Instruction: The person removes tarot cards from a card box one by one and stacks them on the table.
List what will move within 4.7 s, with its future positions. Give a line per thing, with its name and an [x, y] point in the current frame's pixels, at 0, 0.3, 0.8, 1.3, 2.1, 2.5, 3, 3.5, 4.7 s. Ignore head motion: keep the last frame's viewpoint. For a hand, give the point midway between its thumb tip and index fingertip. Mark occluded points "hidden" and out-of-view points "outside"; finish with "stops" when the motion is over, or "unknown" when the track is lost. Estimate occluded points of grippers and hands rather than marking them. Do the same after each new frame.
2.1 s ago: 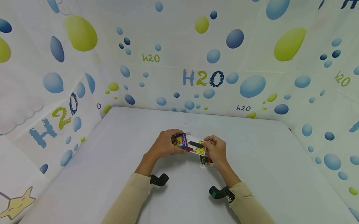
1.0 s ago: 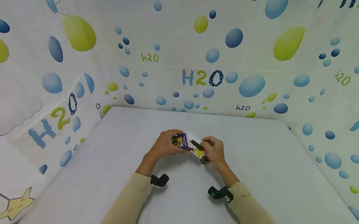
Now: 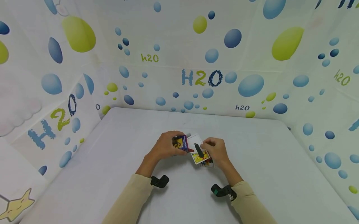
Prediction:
tarot card with black figure on yellow ground: [198, 149] [203, 151] [209, 148] [205, 154] [205, 156] [205, 156] [205, 158] stops
right hand: [197, 145] [203, 147] [209, 147] [205, 153] [206, 153] [206, 154] [208, 158] [206, 156] [205, 149]

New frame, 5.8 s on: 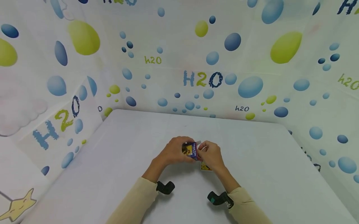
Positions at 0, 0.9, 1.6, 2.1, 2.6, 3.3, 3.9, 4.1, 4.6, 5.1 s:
purple and yellow tarot card box: [189, 149] [187, 147] [185, 146] [183, 145] [181, 144] [180, 141] [180, 142] [181, 143] [183, 145] [183, 146]
left hand: [191, 152] [190, 149] [188, 147] [186, 147] [185, 145] [183, 142] [183, 142] [184, 143] [185, 146] [186, 147]
right hand: [193, 150] [192, 148] [193, 143] [195, 143] [197, 143] [200, 142] [200, 143] [199, 143] [198, 142] [197, 144]

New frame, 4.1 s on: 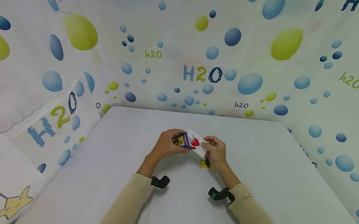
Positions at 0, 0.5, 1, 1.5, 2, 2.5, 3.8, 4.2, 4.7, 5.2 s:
tarot card with red heart: [196, 142] [198, 145] [197, 148] [200, 150] [201, 150] [207, 148] [206, 157] stops
right hand: [199, 140] [197, 140] [196, 142] [200, 146] [203, 147] [208, 146] [209, 157] [209, 157] [208, 154] [204, 143]

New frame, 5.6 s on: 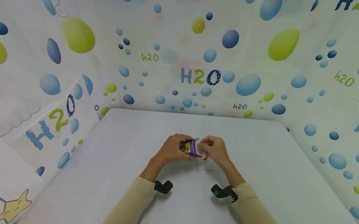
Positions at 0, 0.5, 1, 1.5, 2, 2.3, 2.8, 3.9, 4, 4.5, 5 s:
purple and yellow tarot card box: [187, 147] [188, 147] [187, 147] [184, 145] [183, 143] stops
left hand: [189, 149] [190, 150] [189, 149] [187, 147] [186, 145] stops
right hand: [195, 144] [193, 148] [191, 145] [193, 143] [195, 141] [196, 139] [200, 139] [198, 142] [198, 142] [198, 143] [202, 144]

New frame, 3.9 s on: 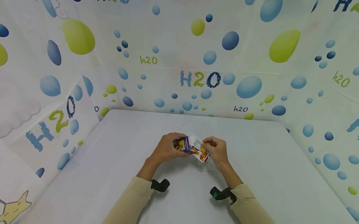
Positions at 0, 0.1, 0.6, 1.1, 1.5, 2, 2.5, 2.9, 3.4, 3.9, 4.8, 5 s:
tarot card with orange, yellow and blue scene: [198, 147] [198, 148] [199, 149] [201, 148] [205, 148] [205, 153] [204, 157] [204, 158] stops
right hand: [198, 143] [198, 143] [197, 144] [202, 145] [206, 145] [206, 150] [206, 154] [206, 158] [206, 159] [206, 159] [205, 148] [203, 143]

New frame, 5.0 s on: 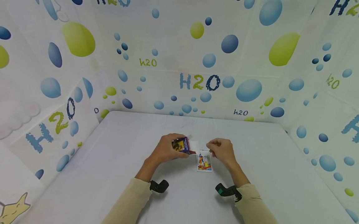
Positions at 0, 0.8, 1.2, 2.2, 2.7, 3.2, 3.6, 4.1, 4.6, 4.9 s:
purple and yellow tarot card box: [181, 145] [187, 149] [188, 151] [185, 149] [183, 147] [182, 146] [180, 145] [178, 143] stops
left hand: [183, 146] [188, 151] [189, 152] [188, 151] [187, 149] [186, 148] [184, 146] [181, 143] stops
right hand: [203, 145] [191, 150] [192, 151] [190, 151] [191, 148] [193, 143] [195, 143] [197, 143] stops

